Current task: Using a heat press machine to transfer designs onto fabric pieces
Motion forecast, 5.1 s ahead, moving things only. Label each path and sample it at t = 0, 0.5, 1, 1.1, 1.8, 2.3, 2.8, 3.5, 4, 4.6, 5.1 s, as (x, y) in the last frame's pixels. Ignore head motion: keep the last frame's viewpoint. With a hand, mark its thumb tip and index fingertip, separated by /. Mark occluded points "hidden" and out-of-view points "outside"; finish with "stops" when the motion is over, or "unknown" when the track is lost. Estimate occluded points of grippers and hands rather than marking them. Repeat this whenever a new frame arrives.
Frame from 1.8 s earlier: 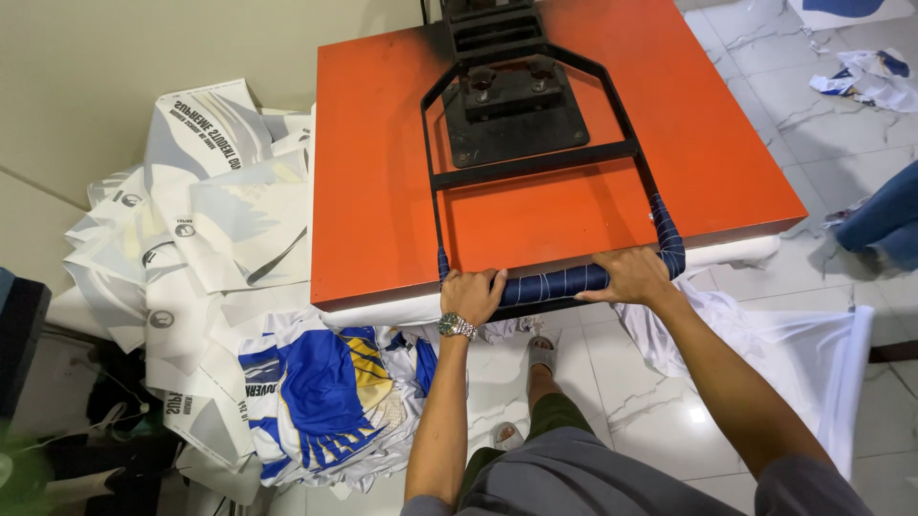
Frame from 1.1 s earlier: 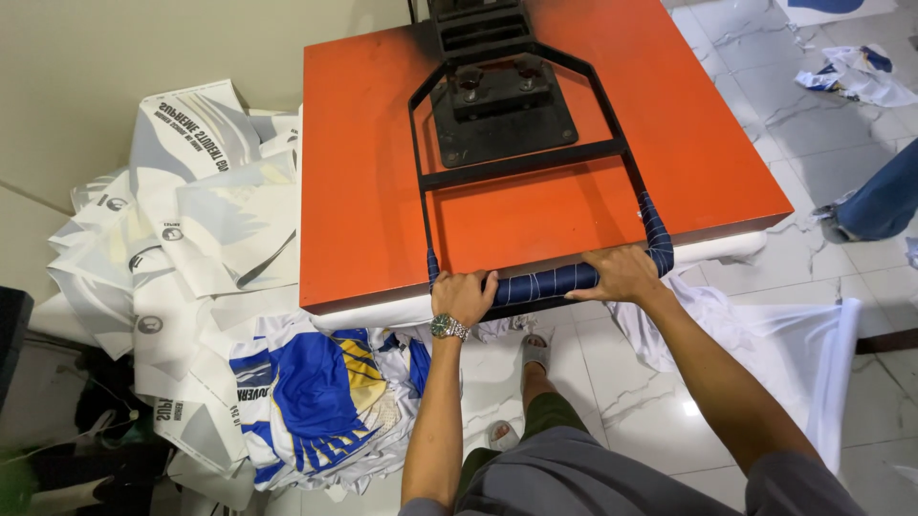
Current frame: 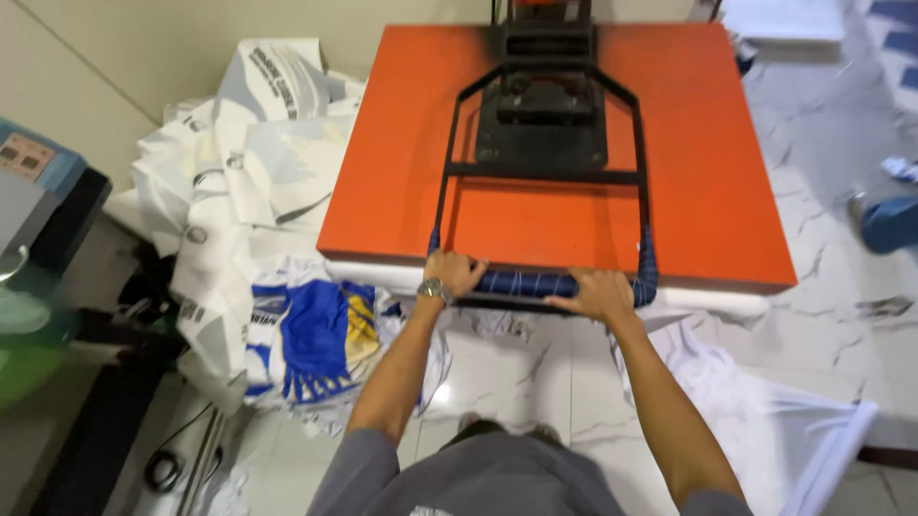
white padded sliding press tray: (538, 290) (538, 290) (538, 290) (538, 290) (538, 290) (538, 290) (538, 290) (538, 302) (554, 326) (558, 388) (567, 388)
used transfer paper with faded jersey design: hidden hidden hidden hidden hidden hidden hidden hidden (499, 227) (415, 240) (173, 193)
left hand: (486, 265)/(470, 275) (483, 264)/(462, 276) (475, 260)/(457, 277) (477, 261)/(460, 278) (509, 281)/(473, 283) (516, 290)/(476, 273) (518, 327)/(512, 327) (506, 357)/(498, 328) (383, 320)/(377, 324) (198, 233)/(193, 229) unknown
right hand: (547, 304)/(571, 283) (552, 304)/(573, 278) (555, 307)/(578, 280) (556, 307)/(578, 281) (560, 302)/(581, 276) (571, 292)/(610, 283) (588, 270)/(634, 268) (508, 351)/(508, 327) (504, 432)/(512, 410) outside outside

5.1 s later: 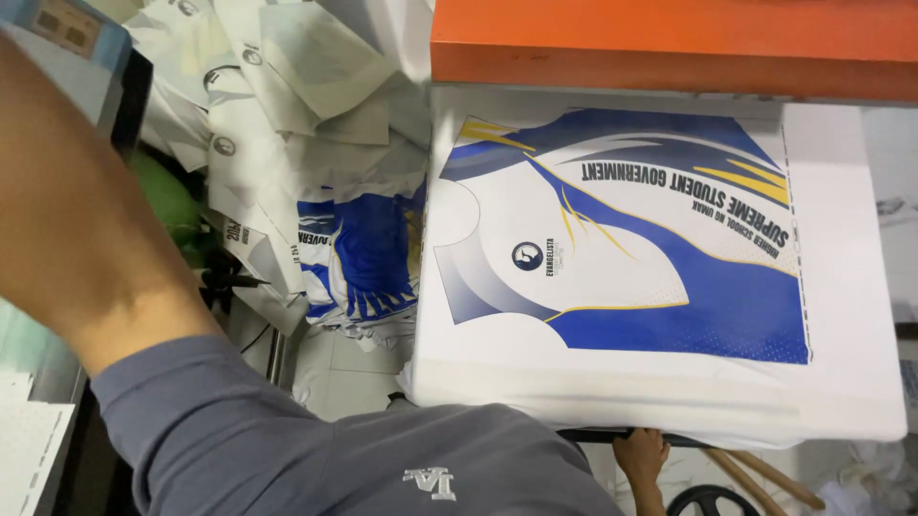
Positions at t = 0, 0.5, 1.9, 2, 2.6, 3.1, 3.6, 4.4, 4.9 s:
white padded sliding press tray: (653, 272) (613, 244) stops
long white fabric with blue jersey prints: (624, 236) (624, 236) (357, 169) (342, 160) (363, 177) (375, 182) (355, 169) (357, 168) (523, 195)
right hand: (620, 435)/(630, 419) (604, 399)/(603, 399) (326, 85)/(328, 83) (316, 81)/(318, 67) (348, 87)/(341, 84) (400, 93)/(402, 91) (355, 96)/(351, 94) (396, 143)/(404, 124) (410, 207)/(410, 193)

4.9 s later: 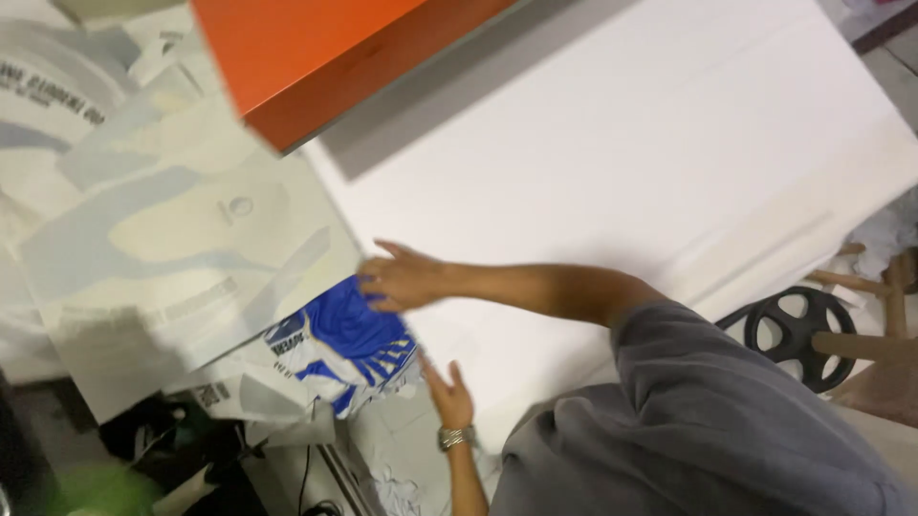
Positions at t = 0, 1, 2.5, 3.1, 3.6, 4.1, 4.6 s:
long white fabric with blue jersey prints: (502, 244) (742, 121) (762, 115) (761, 122) (756, 124) (748, 131) (777, 136)
left hand: (452, 363)/(418, 354) (698, 256)/(695, 248) (706, 242)/(702, 243) (706, 250)/(704, 249) (706, 254)/(701, 253) (711, 260)/(711, 256) (687, 256)/(674, 250)
right hand: (374, 303)/(363, 286) (855, 117)/(849, 124) (898, 82)/(913, 82) (909, 107)/outside (909, 121)/outside (905, 129)/(908, 122) (836, 171)/(834, 170)

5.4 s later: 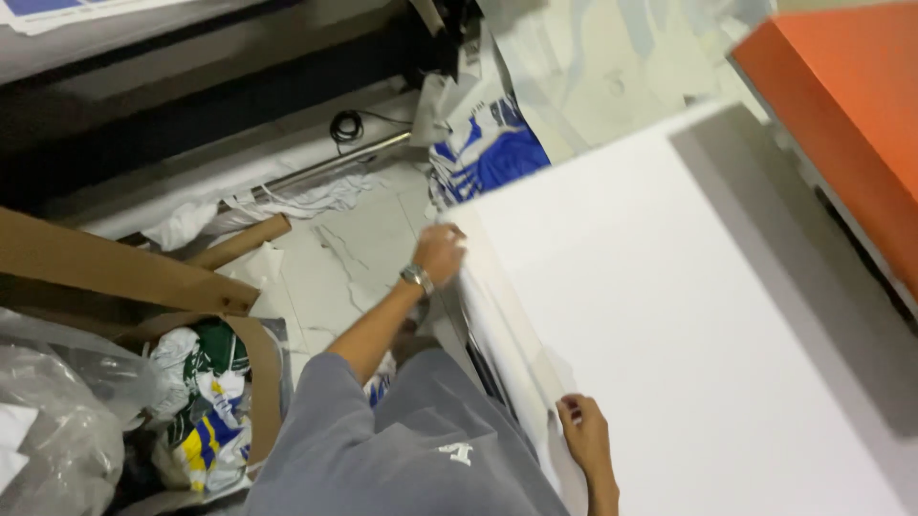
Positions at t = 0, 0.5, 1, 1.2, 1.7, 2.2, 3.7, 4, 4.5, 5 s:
long white fabric with blue jersey prints: (688, 315) (561, 104) stops
transfer sheet with blue eagle design: (72, 11) (72, 11) outside outside outside (430, 107) (640, 507) (692, 456) (587, 315) (635, 335)
left hand: (465, 248)/(466, 239) outside outside outside (257, 103)/(244, 106) (453, 79)/(471, 56) (584, 312)/(595, 308) (664, 210)/(675, 212) unknown

